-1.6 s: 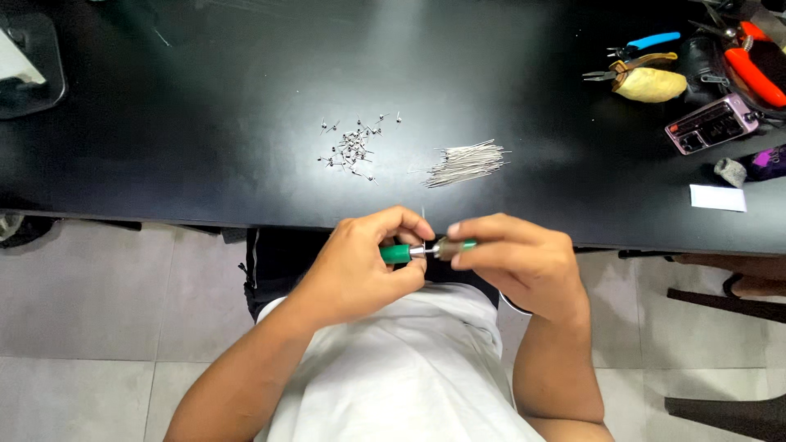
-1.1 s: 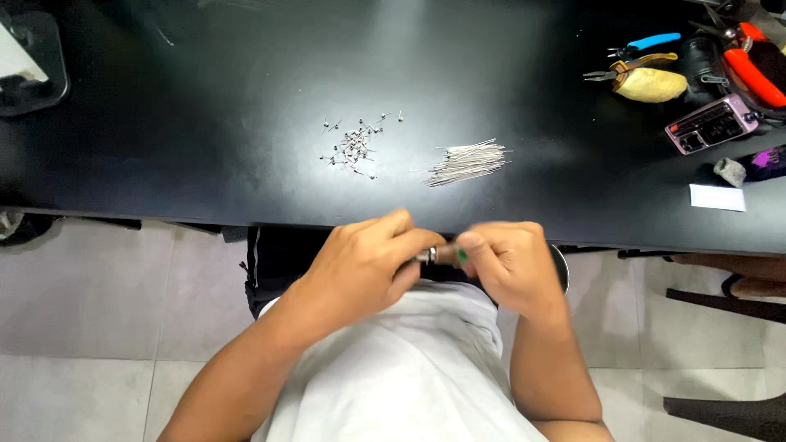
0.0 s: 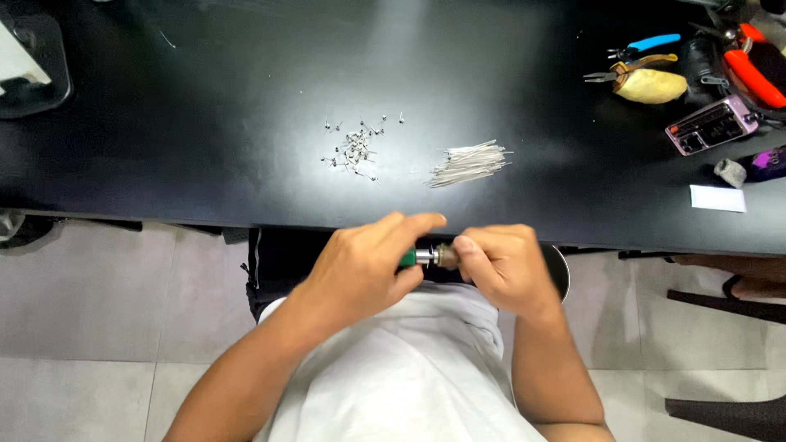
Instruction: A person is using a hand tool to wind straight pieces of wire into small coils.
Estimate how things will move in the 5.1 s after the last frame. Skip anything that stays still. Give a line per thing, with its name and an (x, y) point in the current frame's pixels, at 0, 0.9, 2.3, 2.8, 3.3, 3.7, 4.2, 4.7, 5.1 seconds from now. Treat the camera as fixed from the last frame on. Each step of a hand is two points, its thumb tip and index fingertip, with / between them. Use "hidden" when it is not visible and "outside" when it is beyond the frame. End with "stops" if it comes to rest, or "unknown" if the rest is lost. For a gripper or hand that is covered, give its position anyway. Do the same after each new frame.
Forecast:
green-handled mandrel tool with thin metal rod: (410, 257) (317, 178) (404, 260) (402, 250) (419, 259) (422, 257) (420, 260) (404, 250) (328, 179)
green-handled winding tool with brown metal head: (448, 255) hidden (481, 216) (453, 246) (452, 257) (452, 255) (449, 256) (461, 247) (468, 241)
thin silver wire piece: hidden hidden (443, 234) (425, 226) (434, 257) (434, 256) (429, 260) (427, 246) hidden
left hand: (410, 256)/(437, 225) (353, 170)/(329, 140) (426, 272)/(446, 254) (423, 260)/(426, 234) (412, 257)/(431, 244) (410, 252)/(435, 243) (405, 257)/(421, 257) (409, 260)/(431, 195) (367, 177)/(345, 146)
right hand: (451, 243)/(446, 259) (488, 178)/(486, 163) (464, 231)/(452, 205) (458, 250)/(461, 247) (473, 229)/(471, 273) (466, 233)/(465, 274) (460, 242)/(448, 242) (463, 252)/(451, 238) (487, 182)/(484, 161)

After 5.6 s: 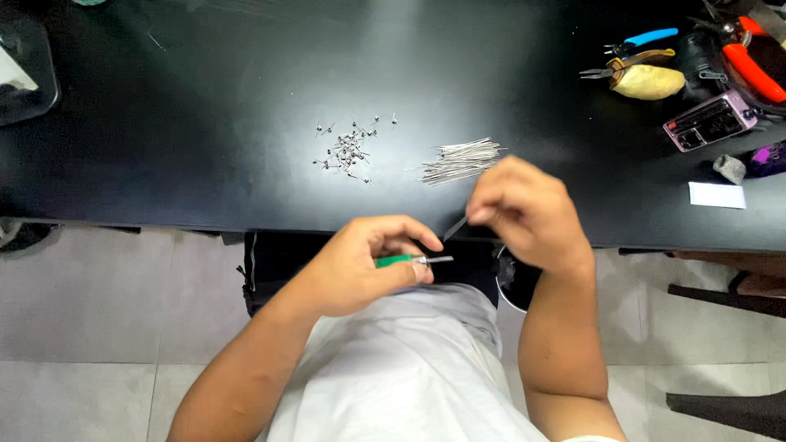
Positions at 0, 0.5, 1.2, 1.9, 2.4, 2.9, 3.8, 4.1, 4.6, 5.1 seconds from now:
green-handled mandrel tool with thin metal rod: (399, 260) (400, 268) (392, 251) (412, 258) (406, 260) (402, 260) (333, 218) (394, 263) (400, 274) (397, 256)
green-handled winding tool with brown metal head: (470, 234) (481, 225) (449, 246) (441, 254) (439, 259) (441, 257) hidden hidden hidden (461, 251)
thin silver wire piece: (454, 230) (441, 247) (410, 225) (418, 266) (419, 268) (426, 256) hidden hidden hidden hidden
thin silver wire piece: hidden hidden hidden hidden hidden hidden hidden (451, 234) (441, 251) (417, 229)
left hand: (421, 264)/(438, 241) (420, 279)/(440, 261) (411, 264)/(414, 238) (399, 255)/(420, 249) (399, 258)/(418, 252) (404, 265)/(431, 234) (371, 208)/(364, 176) (419, 267)/(434, 245) (423, 286)/(443, 268) (415, 268)/(422, 237)
right hand: (465, 206)/(472, 206) (452, 244)/(451, 242) (457, 252)/(455, 244) (455, 238)/(442, 248) (439, 270)/(431, 250) (445, 255)/(440, 256) (476, 163)/(475, 164) (463, 207)/(468, 211) (452, 237)/(452, 239) (459, 261)/(460, 248)

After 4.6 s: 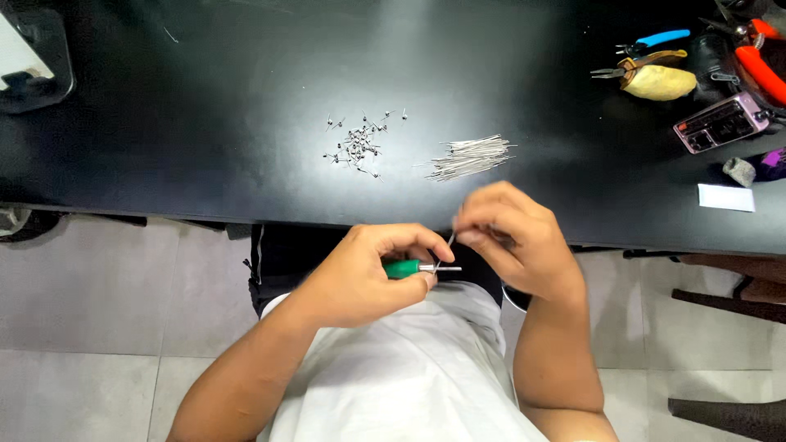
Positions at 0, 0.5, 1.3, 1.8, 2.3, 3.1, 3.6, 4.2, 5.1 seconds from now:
green-handled mandrel tool with thin metal rod: (407, 268) (404, 250) (409, 256) (412, 256) (411, 256) (323, 172) (366, 224) (390, 236) (404, 254)
green-handled winding tool with brown metal head: hidden (468, 247) (449, 255) (451, 255) (452, 256) hidden hidden hidden hidden
thin silver wire piece: (447, 247) (424, 224) (429, 270) (433, 251) (434, 255) hidden hidden hidden hidden
left hand: (429, 280)/(450, 263) (421, 263)/(430, 232) (413, 261)/(433, 251) (408, 253)/(445, 223) (407, 248)/(443, 217) (363, 170)/(336, 138) (402, 220)/(396, 189) (418, 236)/(422, 213) (426, 259)/(443, 239)
right hand: (459, 233)/(458, 235) (466, 256)/(467, 244) (446, 263)/(443, 263) (457, 237)/(458, 269) (462, 227)/(458, 277) (517, 174)/(511, 149) (486, 155)/(484, 157) (482, 169)/(480, 165) (462, 217)/(464, 225)

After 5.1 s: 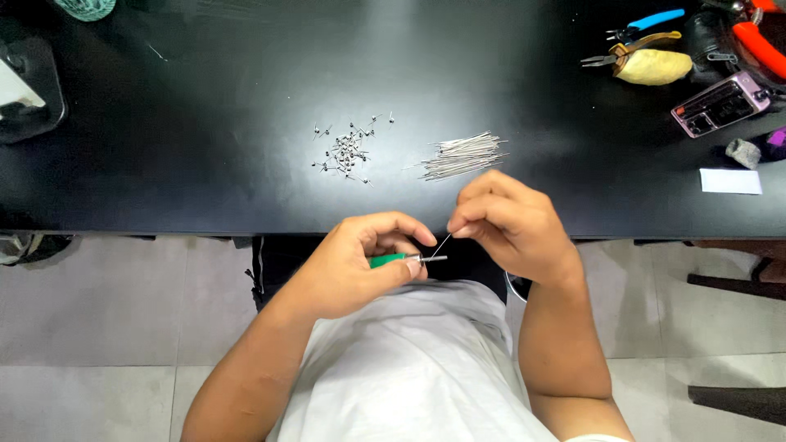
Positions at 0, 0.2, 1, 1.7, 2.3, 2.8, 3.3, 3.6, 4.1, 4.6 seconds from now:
green-handled mandrel tool with thin metal rod: (393, 260) (395, 267) (384, 253) (409, 257) (402, 261) (406, 261) (305, 176) (345, 223) (389, 246) (398, 262)
green-handled winding tool with brown metal head: hidden hidden (454, 246) (440, 252) (444, 257) (444, 260) hidden hidden hidden (508, 222)
thin silver wire piece: (442, 244) (433, 254) (404, 222) (417, 264) (426, 256) (430, 260) hidden hidden hidden hidden
left hand: (415, 264)/(432, 243) (419, 274)/(437, 249) (409, 263)/(407, 236) (397, 256)/(415, 251) (404, 263)/(432, 229) (402, 258)/(435, 219) (344, 174)/(320, 144) (376, 212)/(375, 184) (416, 245)/(424, 228) (418, 269)/(440, 241)
right hand: (450, 219)/(453, 227) (441, 233)/(445, 239) (453, 257)/(452, 246) (451, 240)/(440, 229) (450, 246)/(441, 260) (453, 236)/(454, 281) (493, 165)/(485, 148) (478, 152)/(476, 154) (479, 142)/(479, 149) (470, 219)/(471, 231)

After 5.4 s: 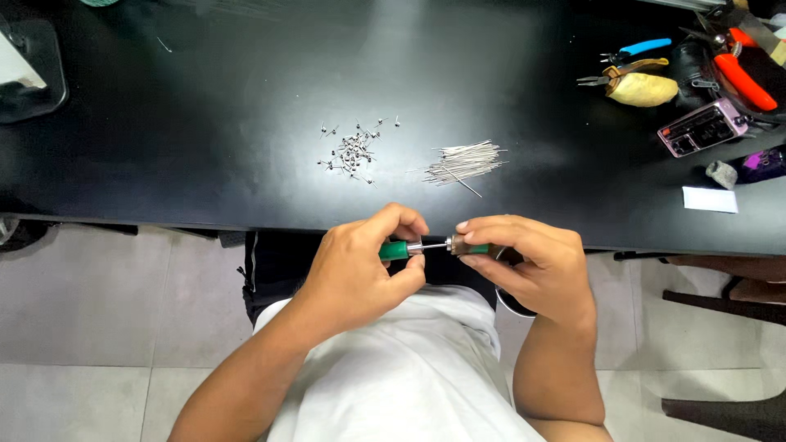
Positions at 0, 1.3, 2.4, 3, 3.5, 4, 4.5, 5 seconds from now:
green-handled mandrel tool with thin metal rod: (398, 250) (414, 260) (333, 223) (305, 214) (365, 253) (402, 306) (406, 288) (380, 310)
green-handled winding tool with brown metal head: (467, 246) (444, 258) hidden hidden hidden hidden (475, 297) (424, 316)
thin silver wire piece: (420, 236) (423, 266) hidden hidden hidden hidden hidden hidden
thin silver wire piece: hidden hidden hidden hidden hidden (448, 287) (427, 263) (412, 294)
left hand: (418, 263)/(422, 237) (400, 255)/(424, 252) (372, 219)/(349, 186) (349, 205)/(326, 175) (395, 247)/(399, 225) (426, 321)/(449, 299) (430, 305)/(435, 280) (397, 327)/(411, 306)
right hand: (464, 255)/(464, 238) (442, 268)/(437, 257) (513, 202)/(509, 182) (479, 199)/(482, 172) (475, 175)/(472, 182) (459, 258)/(456, 267) (479, 303)/(476, 283) (439, 338)/(437, 342)

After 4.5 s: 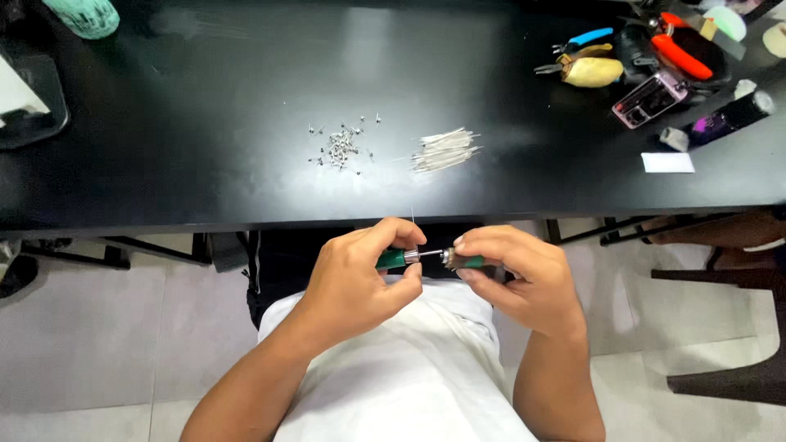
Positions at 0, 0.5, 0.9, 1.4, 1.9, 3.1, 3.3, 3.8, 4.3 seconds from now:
green-handled mandrel tool with thin metal rod: (395, 258) (373, 281) (401, 284) (397, 272) (392, 272) (372, 234) (390, 259) (395, 266) (389, 248)
green-handled winding tool with brown metal head: (461, 259) (414, 279) (430, 280) (425, 270) (430, 269) (498, 164) (491, 176) (472, 208) (451, 243)
thin silver wire piece: (413, 232) (402, 262) (411, 281) (406, 270) (412, 271) hidden hidden hidden hidden
thin silver wire piece: hidden hidden hidden hidden hidden hidden (430, 246) (430, 255) (410, 236)
left hand: (420, 271)/(422, 247) (391, 293)/(402, 274) (390, 277)/(409, 269) (386, 268)/(401, 262) (398, 278)/(416, 261) (405, 230)/(408, 216) (417, 268)/(430, 237) (420, 279)/(436, 259) (413, 256)/(411, 234)
right hand: (464, 265)/(460, 245) (431, 295)/(429, 303) (441, 254)/(454, 297) (432, 275)/(419, 260) (427, 275)/(424, 270) (464, 154)/(466, 160) (437, 226)/(440, 230) (438, 233)/(437, 237) (451, 254)/(449, 233)

